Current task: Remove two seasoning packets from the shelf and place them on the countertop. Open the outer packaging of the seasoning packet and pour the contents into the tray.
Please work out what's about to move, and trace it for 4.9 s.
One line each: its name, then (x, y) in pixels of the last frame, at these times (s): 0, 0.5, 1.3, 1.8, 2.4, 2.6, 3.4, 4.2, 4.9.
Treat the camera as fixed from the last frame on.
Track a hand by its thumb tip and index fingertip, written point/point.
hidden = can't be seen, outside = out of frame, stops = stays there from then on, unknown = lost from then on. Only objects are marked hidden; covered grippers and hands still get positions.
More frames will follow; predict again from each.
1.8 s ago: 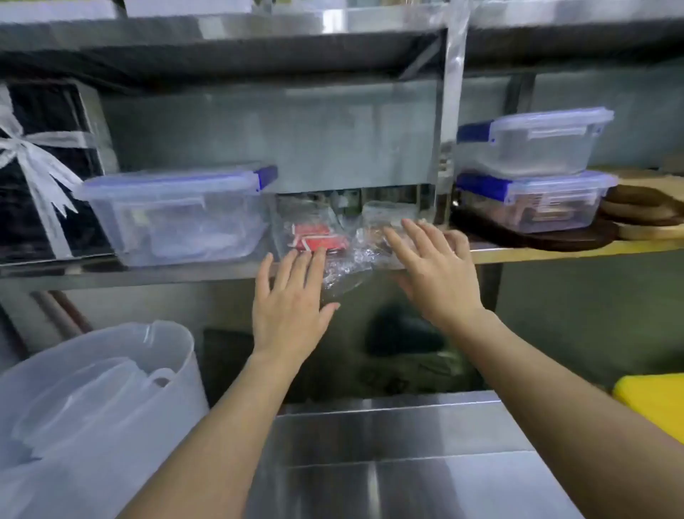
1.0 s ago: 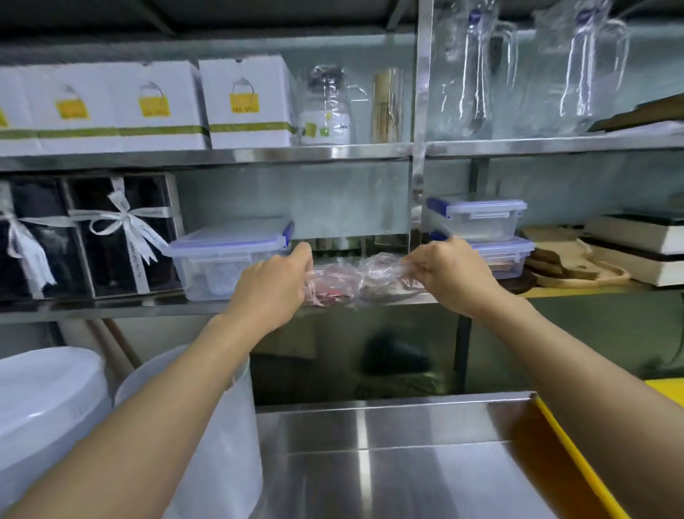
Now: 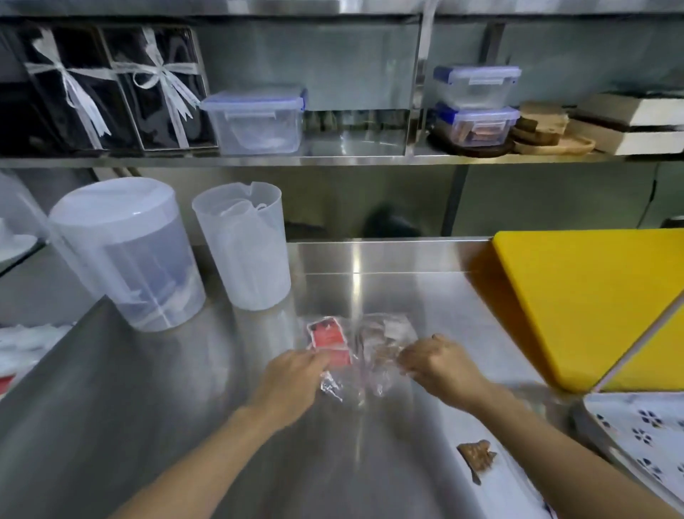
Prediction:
clear plastic bag for red sachets: (330, 358) (331, 406) (354, 446) stops
clear plastic bag for brown sachets: (385, 351) (394, 383) (412, 462) (423, 453) (429, 460) (439, 470) (408, 464) (389, 472) (419, 362)
bunch of brown and white sachets: (385, 339) (391, 367) (410, 435) (413, 424) (415, 427) (423, 428) (426, 435) (420, 465) (464, 474)
bunch of red sachets: (329, 342) (330, 377) (352, 402) stops
left hand: (306, 385)/(324, 370) (328, 475)/(328, 461) (401, 496)/(399, 458) (412, 482)/(408, 461) (409, 459)/(394, 465) (413, 438)/(404, 449) (364, 407)/(360, 394) (352, 384)/(371, 373) (373, 293)/(325, 260)
right hand: (412, 374)/(407, 374) (436, 492)/(419, 468) outside (421, 502)/(417, 482) (434, 466)/(454, 483) (440, 460)/(461, 481) (464, 454)/(470, 467) (411, 370)/(410, 365) (418, 323)/(447, 349)

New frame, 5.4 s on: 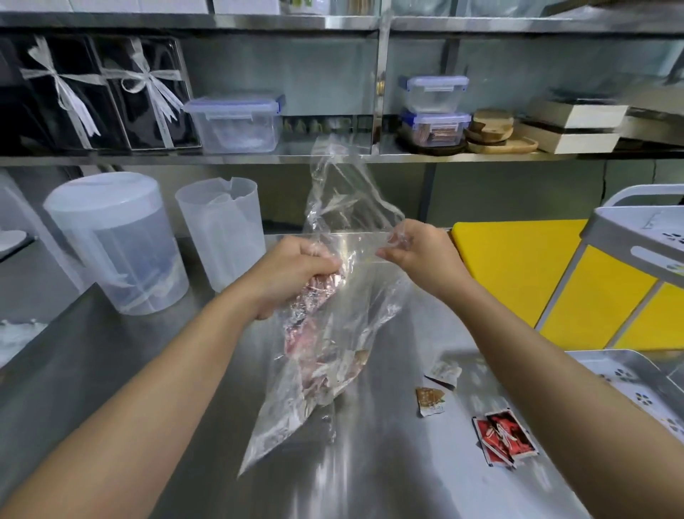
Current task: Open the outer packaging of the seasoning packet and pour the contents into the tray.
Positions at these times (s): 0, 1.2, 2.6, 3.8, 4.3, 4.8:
clear plastic bag for brown sachets: (331, 305) (359, 291) (426, 174) outside outside outside
bunch of brown and white sachets: (329, 375) (388, 360) (481, 261) outside outside outside
left hand: (340, 263)/(335, 279) (363, 240)/(369, 247) (514, 117)/(486, 130) outside outside outside
right hand: (373, 248)/(390, 244) (424, 286)/(427, 281) (554, 133)/(547, 137) outside outside outside

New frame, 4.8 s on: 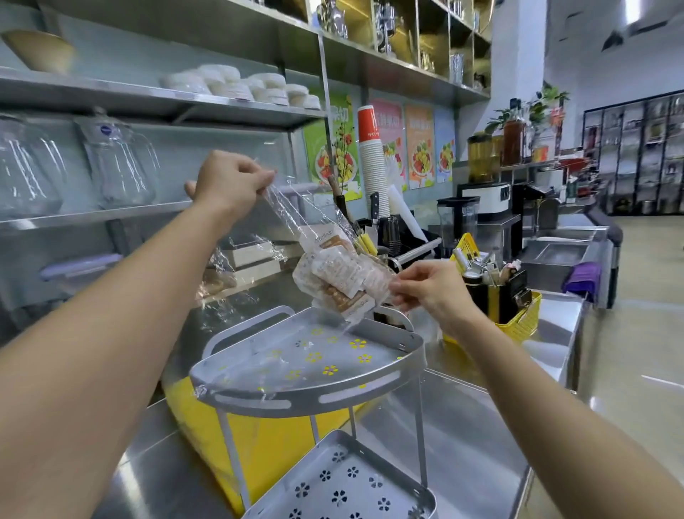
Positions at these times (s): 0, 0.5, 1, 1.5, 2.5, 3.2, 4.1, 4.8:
clear plastic bag for brown sachets: (294, 278) (306, 339) (293, 354) (292, 363) (278, 305) (292, 336) (268, 230) (192, 229)
bunch of brown and white sachets: (342, 278) (344, 281) (326, 302) (321, 322) (303, 278) (323, 316) (304, 360) (304, 360)
left hand: (277, 172)/(270, 191) (250, 236)/(247, 249) (219, 272)/(223, 276) (222, 315)/(209, 314) (203, 228)/(203, 234) (232, 319)/(229, 316) (189, 206)/(189, 203) (102, 213)/(82, 223)
right hand: (390, 287)/(393, 287) (384, 238)/(389, 239) (361, 222)/(363, 228) (346, 282)/(352, 297) (337, 196)/(340, 216) (360, 291)/(361, 292) (340, 172)/(344, 173) (280, 182)/(296, 180)

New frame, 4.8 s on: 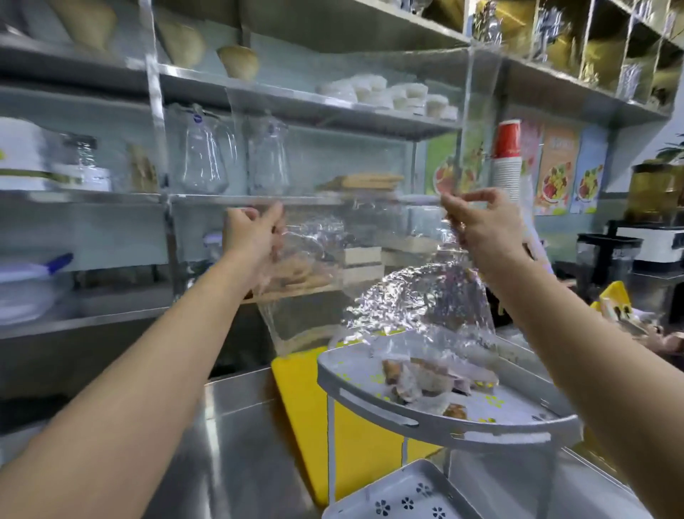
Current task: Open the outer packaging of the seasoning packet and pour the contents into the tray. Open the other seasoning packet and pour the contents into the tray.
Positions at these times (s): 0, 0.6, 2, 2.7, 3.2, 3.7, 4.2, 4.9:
clear plastic bag for brown sachets: (363, 230) outside outside stops
left hand: (280, 202)/(263, 208) outside outside outside outside outside outside outside
right hand: (442, 195)/(459, 195) (127, 403)/(131, 373) outside outside outside outside outside outside

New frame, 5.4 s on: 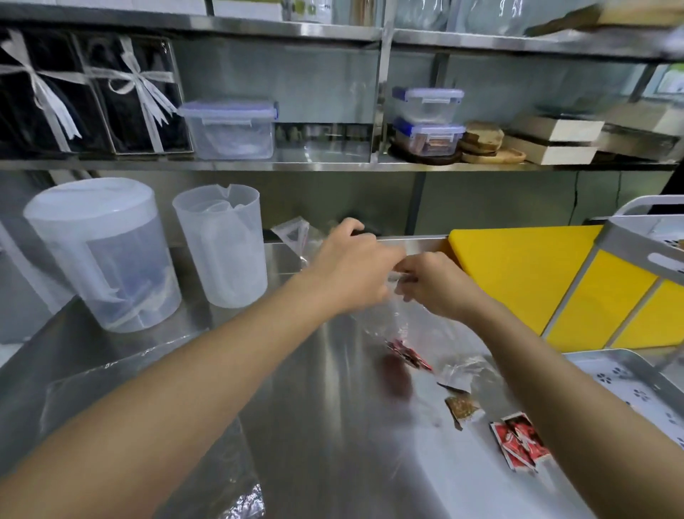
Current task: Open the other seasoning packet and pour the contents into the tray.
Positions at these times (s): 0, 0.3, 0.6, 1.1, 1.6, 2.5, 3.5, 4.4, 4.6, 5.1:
clear plastic bag for red sachets: (390, 319) (370, 277) (378, 253) (405, 281) (473, 292) (612, 367) outside (679, 412) outside (682, 463)
bunch of red sachets: (408, 355) (402, 348) (419, 337) (472, 328) (536, 368) (615, 394) (675, 392) (659, 411) outside outside
left hand: (397, 281)/(399, 258) (379, 204)/(388, 211) (344, 163)/(348, 171) (397, 249)/(396, 206) (552, 257)/(551, 261) (549, 426)/(571, 392) (583, 370)/(598, 370) (578, 396)/(575, 402) (582, 348)/(587, 353) (573, 389)/(557, 416)
right hand: (403, 284)/(391, 285) (434, 303)/(423, 298) (485, 251)/(478, 254) (477, 232)/(471, 234) (546, 293)/(539, 298) outside/(677, 387) outside outside outside outside

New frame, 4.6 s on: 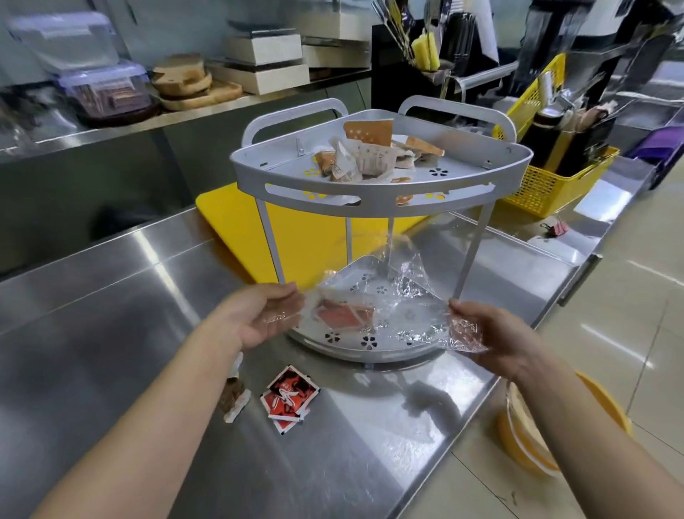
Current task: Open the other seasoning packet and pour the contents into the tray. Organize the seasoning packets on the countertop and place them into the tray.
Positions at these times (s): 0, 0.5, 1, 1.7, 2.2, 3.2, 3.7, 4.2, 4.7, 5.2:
clear plastic bag for red sachets: (379, 305) (377, 352) (379, 381) (380, 326) (334, 368) outside outside outside stops
left hand: (297, 290)/(298, 294) (300, 333)/(305, 360) (300, 404)/(309, 390) (295, 247)/(297, 259) (254, 355)/(258, 337) outside outside outside (189, 432)/(169, 392) (218, 445)/(204, 403)
right hand: (443, 309)/(441, 311) (436, 350)/(428, 355) (452, 384)/(446, 383) (458, 272)/(454, 275) (411, 353)/(418, 349) outside outside outside (243, 415)/(257, 363) (269, 420)/(280, 395)

